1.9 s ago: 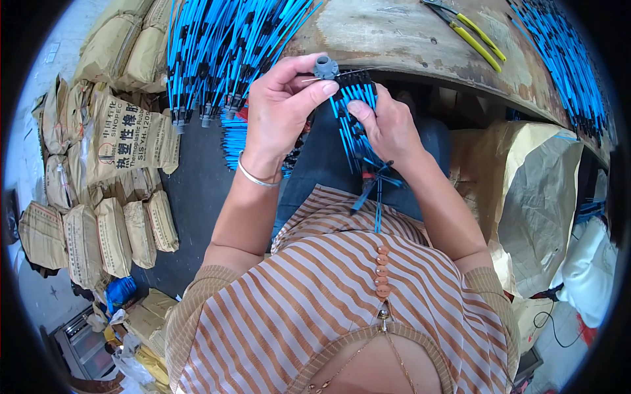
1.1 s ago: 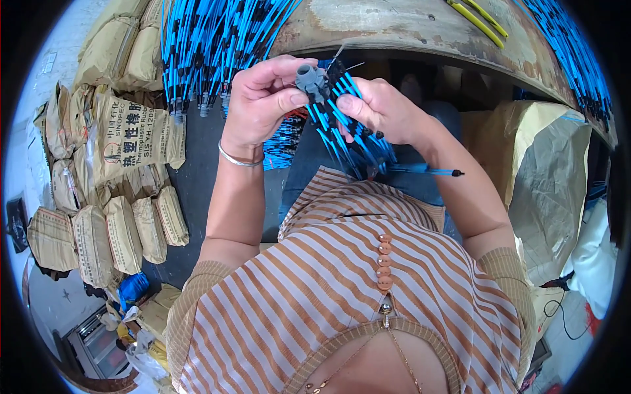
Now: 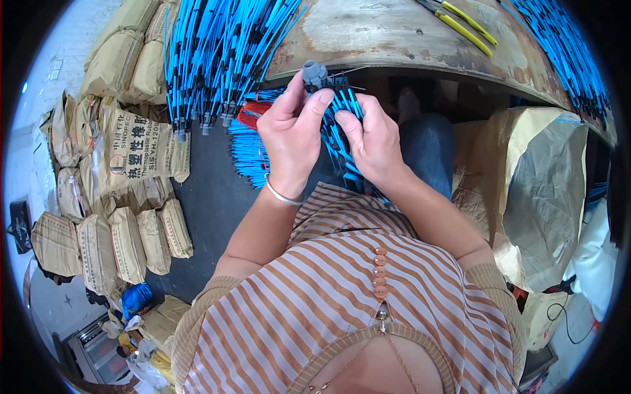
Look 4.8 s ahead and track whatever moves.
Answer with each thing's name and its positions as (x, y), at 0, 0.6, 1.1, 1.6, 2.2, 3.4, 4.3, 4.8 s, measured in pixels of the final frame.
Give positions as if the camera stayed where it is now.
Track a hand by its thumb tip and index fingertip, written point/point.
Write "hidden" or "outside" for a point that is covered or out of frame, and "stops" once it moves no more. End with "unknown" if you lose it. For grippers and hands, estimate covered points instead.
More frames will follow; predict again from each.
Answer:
bundle of blue umbrella ribs with gray hub: (340, 130) (328, 141) (326, 147) (328, 149) (332, 161) (323, 156) (338, 154) (332, 156)
yellow-handled cutting pliers: (456, 20) (456, 20) (456, 20) (456, 20) (456, 20) (456, 20) (444, 9) (443, 88)
left hand: (328, 92)/(309, 66) (309, 105)/(297, 82) (315, 111)/(308, 85) (315, 93)/(305, 79) (329, 133)/(322, 104) (310, 113)/(310, 113) (339, 117)/(338, 109) (358, 136)/(344, 99)
right hand: (340, 110)/(346, 97) (322, 113)/(334, 114) (324, 120)/(336, 121) (315, 120)/(318, 108) (331, 135)/(334, 135) (344, 148)/(341, 137) (451, 12)/outside (418, 114)/(411, 69)

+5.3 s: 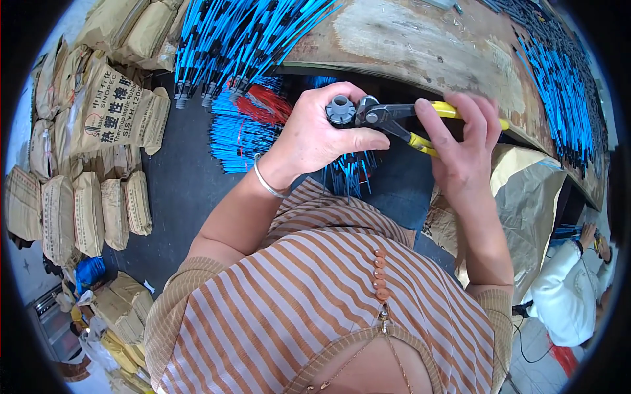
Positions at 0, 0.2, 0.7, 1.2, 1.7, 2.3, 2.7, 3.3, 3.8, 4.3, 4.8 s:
bundle of blue umbrella ribs with gray hub: (345, 163) (348, 160) (359, 174) (360, 169) (357, 178) (362, 172) (361, 171) (361, 175) (365, 168) (367, 171) (366, 162)
yellow-handled cutting pliers: (419, 123) (417, 132) (424, 173) (431, 154) (418, 182) (420, 182) (431, 161) (434, 162) (427, 168) (437, 164) (467, 168)
left hand: (386, 147)/(370, 113) (392, 137)/(372, 104) (397, 173)/(399, 137) (393, 170)/(402, 133) (385, 178)/(402, 139) (386, 171)/(401, 140) (399, 156)/(399, 132) (396, 159)/(396, 137) (407, 155)/(397, 136) (409, 161)/(400, 137) (397, 150)/(401, 92)
right hand: (445, 138)/(419, 104) (441, 154)/(422, 119) (439, 237)/(415, 198) (454, 224)/(442, 167) (438, 222)/(434, 195) (449, 245)/(410, 222) (455, 198)/(441, 140) (448, 199)/(448, 197) (438, 207)/(435, 204) (456, 201)/(455, 200) (423, 197)/(422, 161)

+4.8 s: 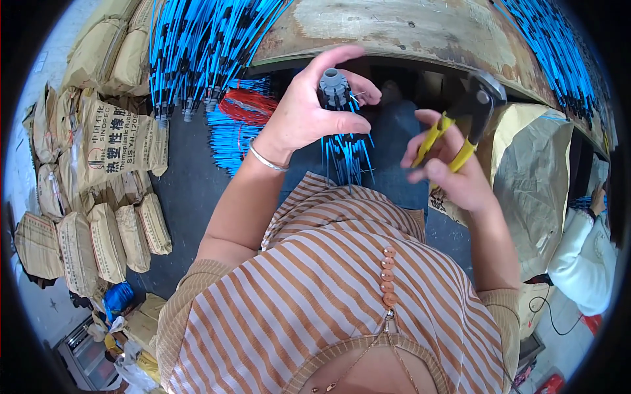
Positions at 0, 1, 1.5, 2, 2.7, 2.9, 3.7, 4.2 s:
bundle of blue umbrella ribs with gray hub: (344, 143) (356, 168) (352, 162) (357, 168) (352, 169) (351, 170) (334, 136) (420, 126)
yellow-handled cutting pliers: (458, 130) (419, 179) (415, 170) (427, 174) (422, 163) (424, 166) (448, 35) (454, 42)
left hand: (374, 124)/(367, 63) (377, 169)/(394, 132) (378, 160)/(384, 125) (382, 165)/(392, 133) (378, 158)/(381, 129) (376, 157)/(380, 130) (335, 94)/(328, 65) (260, 53)/(288, 56)
right hand: (417, 170)/(409, 131) (449, 231)/(409, 201) (440, 225)/(415, 190) (454, 227)/(418, 177) (443, 191)/(424, 155) (450, 198)/(432, 164) (434, 66)/(442, 38) (480, 115)/(475, 76)

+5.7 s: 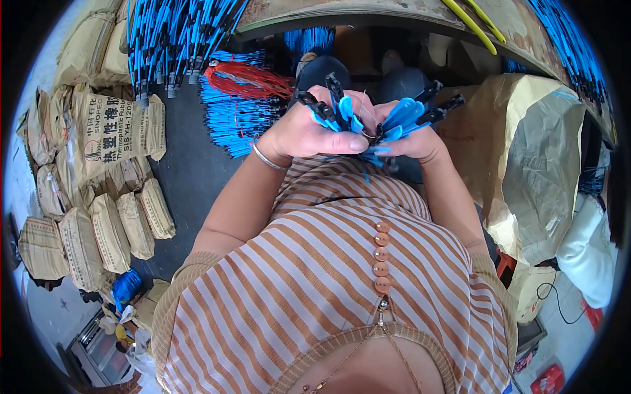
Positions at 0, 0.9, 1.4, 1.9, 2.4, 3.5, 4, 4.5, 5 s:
bundle of blue umbrella ribs with gray hub: (370, 133) (369, 101) (370, 87) (353, 97) (337, 118) (339, 110) (347, 102) (348, 107) (370, 132)
gray plastic umbrella runner tube: hidden hidden hidden outside (335, 84) (330, 83) (341, 72) (341, 81) (368, 109)
left hand: (360, 148)/(367, 135) (285, 36)/outside unknown
right hand: (372, 153)/(368, 132) (370, 109)/(369, 91) (371, 98)/(371, 79) (366, 105)/(361, 83) (346, 132)/(342, 103) (339, 123)/(349, 99) (346, 109)/(353, 86) (345, 119)/(352, 95) (389, 126)/(384, 120)

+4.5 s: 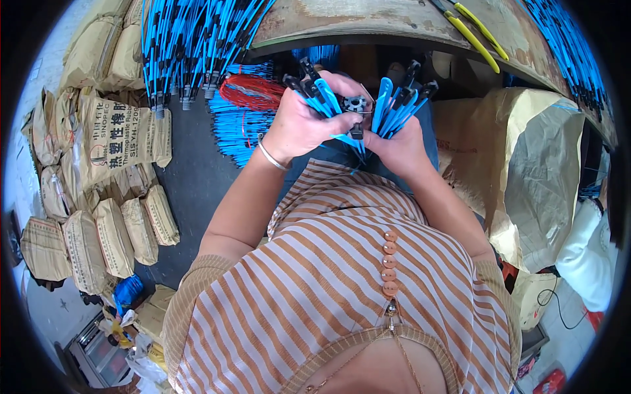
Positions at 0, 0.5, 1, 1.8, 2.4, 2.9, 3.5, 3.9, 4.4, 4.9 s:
bundle of blue umbrella ribs with gray hub: (360, 128) (382, 153) (389, 157) (379, 142) (364, 143) (362, 142) (360, 141) (358, 138) (363, 114) (375, 115)
gray plastic umbrella runner tube: (355, 104) (380, 132) (389, 132) (380, 124) (368, 133) (363, 128) (359, 132) (358, 127) (357, 107) hidden
left hand: (360, 132)/(356, 94) (370, 150)/(378, 122) (381, 148)/(389, 124) (368, 137)/(383, 99) (365, 155)/(359, 121) (366, 146)/(343, 122) (369, 145)/(358, 117) (367, 145)/(360, 114) (373, 124)/(361, 83) (381, 131)/(373, 102)
right hand: (356, 138)/(363, 115) (399, 148)/(395, 141) (393, 153)/(398, 137) (386, 158)/(367, 118) (364, 156)/(367, 110) (379, 147)/(386, 118) (371, 152)/(366, 127) (372, 145)/(375, 130) (386, 118)/(375, 102) (398, 126)/(390, 121)

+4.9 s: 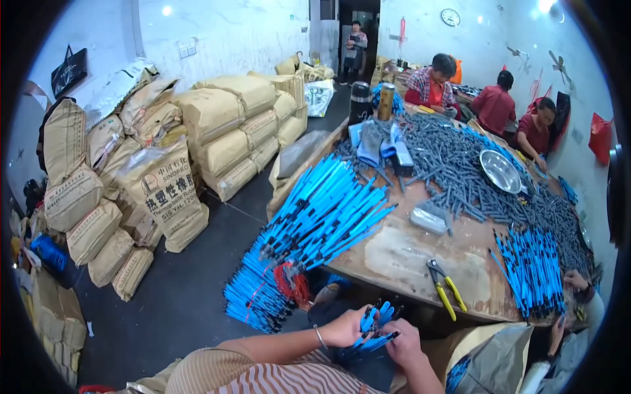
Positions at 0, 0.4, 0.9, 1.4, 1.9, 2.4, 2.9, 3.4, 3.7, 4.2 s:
bundle of blue umbrella ribs with gray hub: (375, 327) (384, 338) (366, 328) (361, 331) (363, 332) (361, 339) stops
yellow-handled cutting pliers: (443, 284) (443, 284) (446, 273) (401, 343) (393, 345) (376, 365) (378, 368) (379, 365) (379, 357) (377, 357)
left hand: (373, 338)/(376, 320) (375, 348)/(384, 328) (365, 341)/(368, 332) (366, 345)/(373, 331) (367, 343)/(375, 325) (355, 354)/(370, 341) (353, 355)/(367, 344) (354, 351)/(371, 337) (356, 350)/(368, 336) (362, 349)/(367, 335)
right hand: (386, 336)/(383, 331) (388, 338)/(384, 341) (440, 281)/(453, 265) (384, 363)/(403, 336) (399, 356)/(395, 339) (377, 393)/(368, 364) outside/(359, 387) outside/(369, 377) (380, 388)/(383, 350) (381, 370)/(383, 354)

